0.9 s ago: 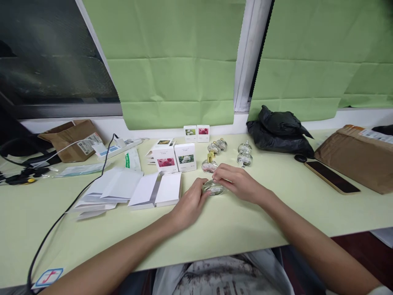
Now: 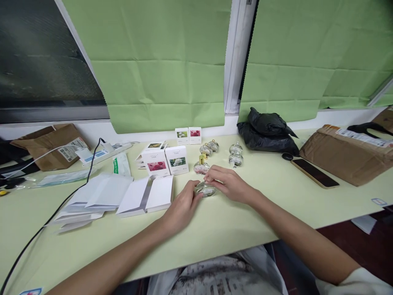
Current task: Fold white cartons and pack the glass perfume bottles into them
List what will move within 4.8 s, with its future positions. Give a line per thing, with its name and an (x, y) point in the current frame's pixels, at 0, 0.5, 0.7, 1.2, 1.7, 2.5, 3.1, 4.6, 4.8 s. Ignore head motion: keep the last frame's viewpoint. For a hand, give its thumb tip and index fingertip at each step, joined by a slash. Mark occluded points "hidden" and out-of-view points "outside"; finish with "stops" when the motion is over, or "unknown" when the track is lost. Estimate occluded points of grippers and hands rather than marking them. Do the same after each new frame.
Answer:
small clear bottle cap: hidden hidden hidden hidden hidden (227, 172) (209, 176) (207, 182) (207, 182)
right hand: (210, 182)/(208, 187) (209, 182)/(203, 180) (208, 181)/(205, 181) (207, 183)/(206, 182) (205, 184)/(207, 181) (227, 177)/(227, 174) (215, 179)/(211, 172) (210, 186)/(205, 182) (210, 186)/(206, 179)

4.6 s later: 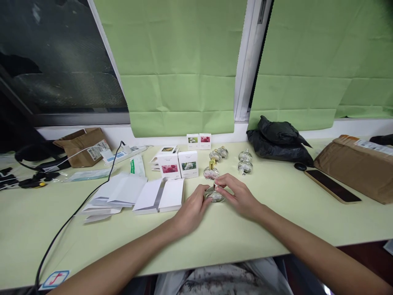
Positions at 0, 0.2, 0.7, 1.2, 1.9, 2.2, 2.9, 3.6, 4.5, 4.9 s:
round clear glass perfume bottle: (215, 196) (215, 196) (214, 195) (214, 194) (220, 186) (226, 181) (233, 176) stops
small clear bottle cap: (217, 186) (216, 186) (216, 186) (216, 184) (223, 177) (228, 171) (234, 168) stops
white perfume carton with green flower picture: (189, 164) (189, 164) (189, 164) (189, 164) (189, 164) (189, 164) (189, 164) (190, 164) (197, 158) (208, 196)
left hand: (211, 198)/(212, 191) (211, 198)/(212, 191) (211, 197)/(211, 192) (212, 198)/(212, 192) (210, 198)/(212, 184) (210, 198)/(213, 187) (211, 200)/(215, 191) (196, 166)/(196, 152) (195, 159)/(199, 150) (201, 183)/(214, 192)
right hand: (220, 190)/(215, 186) (219, 190)/(215, 183) (219, 192)/(215, 182) (217, 198)/(216, 187) (224, 186)/(224, 184) (230, 180)/(230, 176) (238, 170)/(238, 169) (240, 170)/(240, 170) (240, 173)/(240, 170) (217, 201)/(215, 171)

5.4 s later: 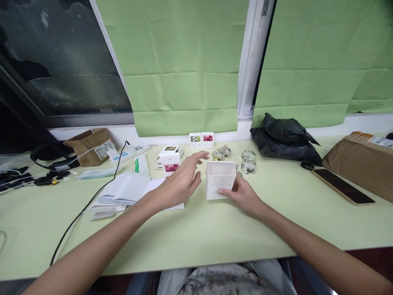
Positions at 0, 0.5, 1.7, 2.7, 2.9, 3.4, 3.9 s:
white perfume carton with green flower picture: (220, 181) (214, 183) (216, 184) (215, 185) (215, 185) (215, 187) (214, 190)
plain white cardboard insert: (177, 205) (177, 205) (183, 195) (187, 182) (179, 171) (228, 170) (222, 153)
left hand: (199, 176)/(212, 157) (213, 192)/(210, 181) (187, 195)/(179, 181) (189, 191)/(181, 173) (185, 181)/(171, 161) (227, 188)/(216, 176) (211, 178)/(212, 164)
right hand: (219, 191)/(219, 176) (218, 193)/(219, 184) (218, 196)/(219, 181) (220, 192)/(223, 177) (223, 190)/(231, 175) (228, 192)/(229, 167) (229, 168)/(225, 160)

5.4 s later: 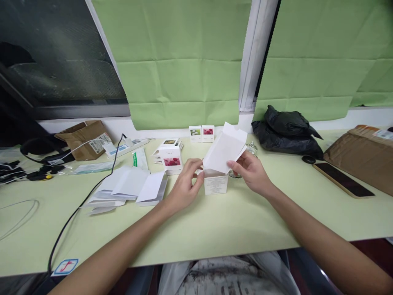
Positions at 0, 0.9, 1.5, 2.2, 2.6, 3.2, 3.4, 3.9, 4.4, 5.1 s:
white perfume carton with green flower picture: (216, 182) (215, 186) (215, 188) (214, 189) (214, 190) (213, 191) (214, 191) (214, 191) (214, 189) (211, 180)
plain white cardboard insert: (225, 149) (225, 150) (222, 159) (216, 165) (213, 172) (214, 175) (214, 175) (214, 176) (215, 175) (212, 178)
left hand: (204, 173)/(210, 166) (218, 185)/(213, 174) (215, 185)/(209, 174) (209, 181)/(203, 163) (208, 184)/(203, 168) (211, 186)/(204, 175) (207, 186)/(200, 178) (207, 185)/(200, 179) (212, 197)/(208, 178) (204, 189)/(207, 179)
right hand: (229, 162)/(227, 153) (228, 164)/(225, 154) (226, 170)/(224, 161) (227, 173)/(223, 157) (227, 179)/(225, 163) (224, 185)/(222, 174) (225, 186)/(224, 173) (228, 183)/(227, 179) (224, 183)/(222, 175) (224, 184)/(220, 183)

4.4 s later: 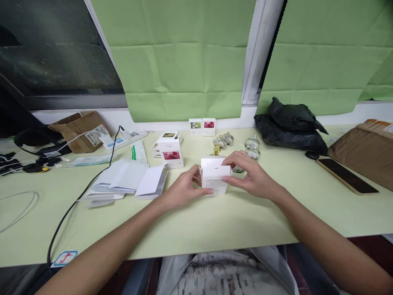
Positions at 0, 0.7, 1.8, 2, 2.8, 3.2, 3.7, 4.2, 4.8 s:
white perfume carton with green flower picture: (214, 184) (211, 175) (211, 175) (210, 175) (213, 175) (212, 173) (215, 177) (210, 176) (209, 181)
left hand: (213, 192)/(209, 172) (204, 184)/(208, 173) (207, 184)/(208, 170) (209, 184)/(211, 167) (213, 186)/(206, 164) (213, 186)/(209, 171) (214, 194)/(217, 177) (211, 192)/(216, 175) (207, 185)/(216, 183)
right hand: (225, 178)/(223, 170) (225, 179)/(221, 179) (227, 178)/(220, 180) (228, 176)/(216, 175) (224, 176)/(218, 162) (224, 166)/(222, 165) (227, 162)/(224, 161) (223, 183)/(218, 181) (223, 185)/(219, 187)

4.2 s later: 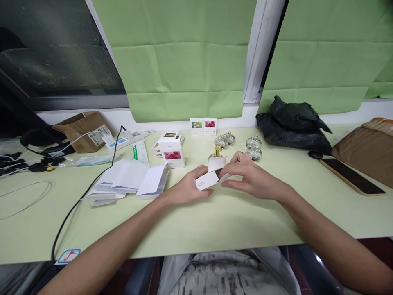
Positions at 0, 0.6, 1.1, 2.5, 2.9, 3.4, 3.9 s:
white perfume carton with green flower picture: (211, 175) (210, 181) (210, 183) (210, 177) (213, 168) (214, 174) (212, 174)
left hand: (212, 192)/(216, 175) (207, 184)/(217, 183) (210, 189)/(218, 186) (210, 191)/(215, 169) (200, 172)/(209, 166) (199, 177)/(208, 166) (198, 173)/(209, 167)
right hand: (224, 182)/(219, 181) (224, 185)/(219, 187) (224, 189)/(219, 191) (227, 181)/(221, 184) (233, 165)/(229, 166) (233, 177)/(226, 180) (231, 182)/(220, 181)

